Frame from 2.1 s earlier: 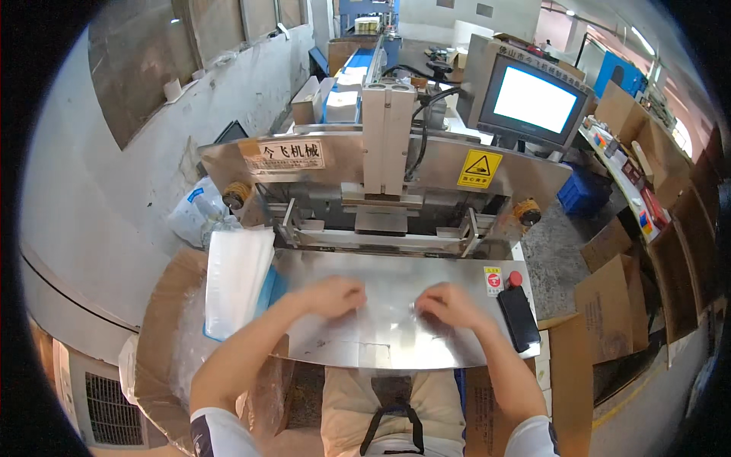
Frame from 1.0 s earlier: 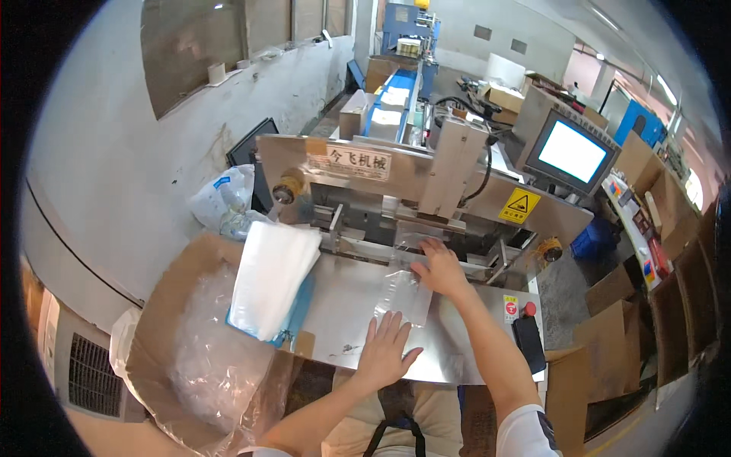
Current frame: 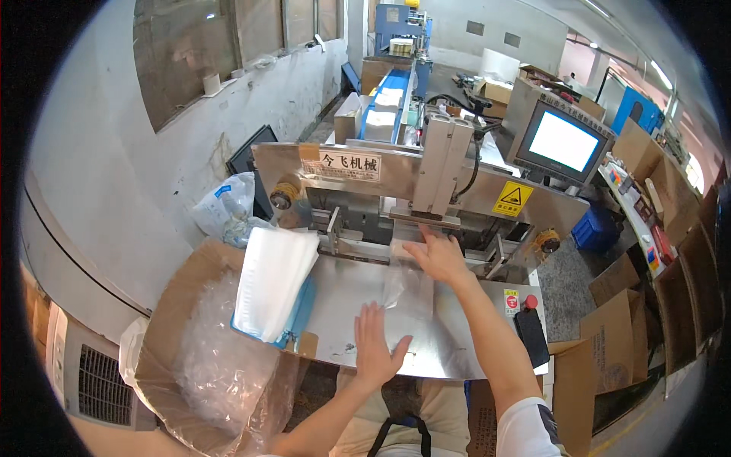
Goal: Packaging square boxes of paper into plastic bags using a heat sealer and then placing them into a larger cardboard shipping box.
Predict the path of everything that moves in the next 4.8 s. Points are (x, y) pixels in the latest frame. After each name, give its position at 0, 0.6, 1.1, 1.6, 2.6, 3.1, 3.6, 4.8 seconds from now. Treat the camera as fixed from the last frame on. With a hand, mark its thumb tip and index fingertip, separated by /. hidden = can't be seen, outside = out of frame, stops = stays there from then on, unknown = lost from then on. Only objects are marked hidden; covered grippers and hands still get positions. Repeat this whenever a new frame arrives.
white square tissue pack with gold logo: hidden (415, 279) (415, 279) (426, 317) (585, 435) outside outside hidden
left hand: (412, 339)/(386, 310) (401, 335)/(377, 310) (389, 287)/(371, 276) (415, 337)/(390, 299) (429, 269)/(412, 271) (418, 302)/(413, 289) (177, 281)/(179, 270) (398, 358)/(409, 348)
right hand: (411, 248)/(428, 224) (449, 309)/(451, 290) (442, 302)/(445, 289) (446, 330)/(459, 300) (587, 437)/(597, 431) outside outside (487, 371)/(509, 337)

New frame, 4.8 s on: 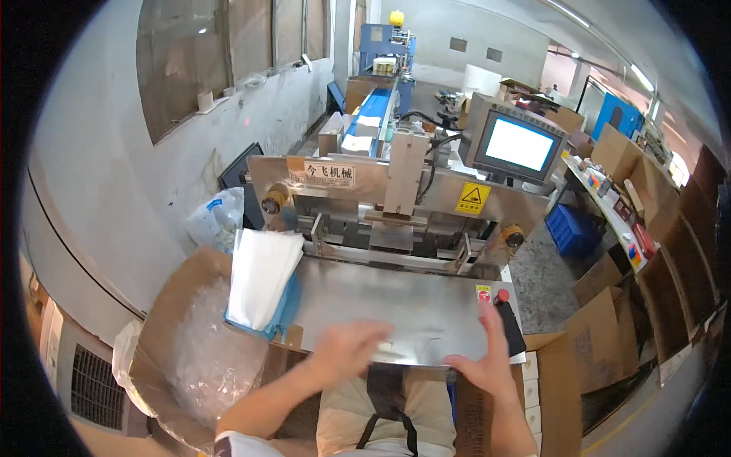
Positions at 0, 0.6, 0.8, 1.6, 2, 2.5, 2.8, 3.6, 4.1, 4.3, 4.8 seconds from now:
clear plastic bag: (394, 356) (419, 372) (414, 370) (387, 331) (392, 276) (385, 279) (386, 281) (388, 278) hidden hidden hidden
left hand: (376, 337)/(386, 328) (412, 373)/(421, 356) (406, 378)/(412, 369) (375, 298)/(371, 302) (386, 241)/(381, 244) (385, 249)/(378, 231) (412, 338)/(399, 312) (409, 338)/(399, 316) (393, 326)/(365, 300) (391, 326)/(363, 301) (381, 299)/(360, 284)
right hand: (459, 351)/(478, 318) (428, 375)/(433, 369) (425, 381)/(430, 374) (425, 311)/(427, 313) (422, 251)/(422, 252) (399, 266)/(405, 248) (401, 263)/(409, 243) (400, 253)/(412, 236) (403, 246)/(414, 229) (419, 257)/(426, 241) (429, 292)/(433, 281)

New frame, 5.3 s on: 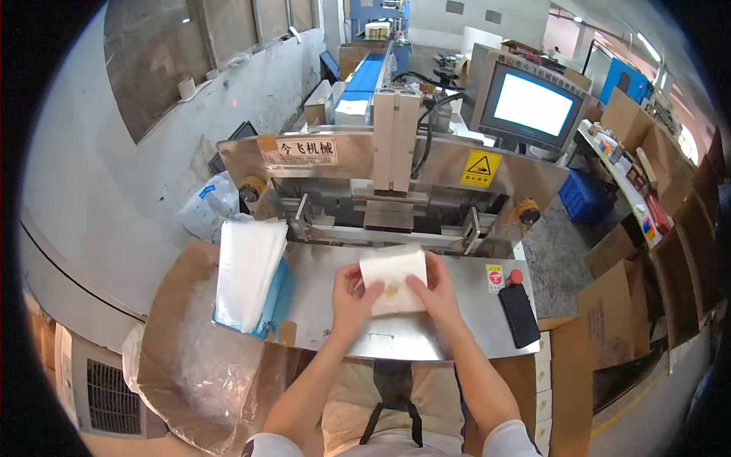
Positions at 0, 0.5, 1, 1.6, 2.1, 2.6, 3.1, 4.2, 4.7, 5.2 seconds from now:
white square tissue pack with gold logo: (394, 280) (429, 319) (581, 374) (524, 348) (543, 343) hidden hidden hidden hidden hidden
clear plastic bag: hidden hidden hidden hidden hidden (249, 270) (317, 290) (414, 367) (401, 338) (392, 299)
left hand: (384, 285)/(359, 262) (379, 276)/(382, 263) (398, 251)/(389, 253) (281, 285)/(282, 272) (194, 309)/(191, 302) (226, 247)/(223, 249) (294, 290)/(301, 277) (406, 373)/(403, 368) (377, 327)/(372, 327) (380, 293)/(378, 290)
right hand: (408, 281)/(422, 253) (441, 346)/(466, 296) (583, 385)/(606, 371) (523, 354)/(528, 351) (544, 357)/(551, 346) (568, 340)/(573, 327) (487, 340)/(504, 302) (433, 373)/(439, 368) (434, 326)/(435, 324) (430, 277)/(431, 279)

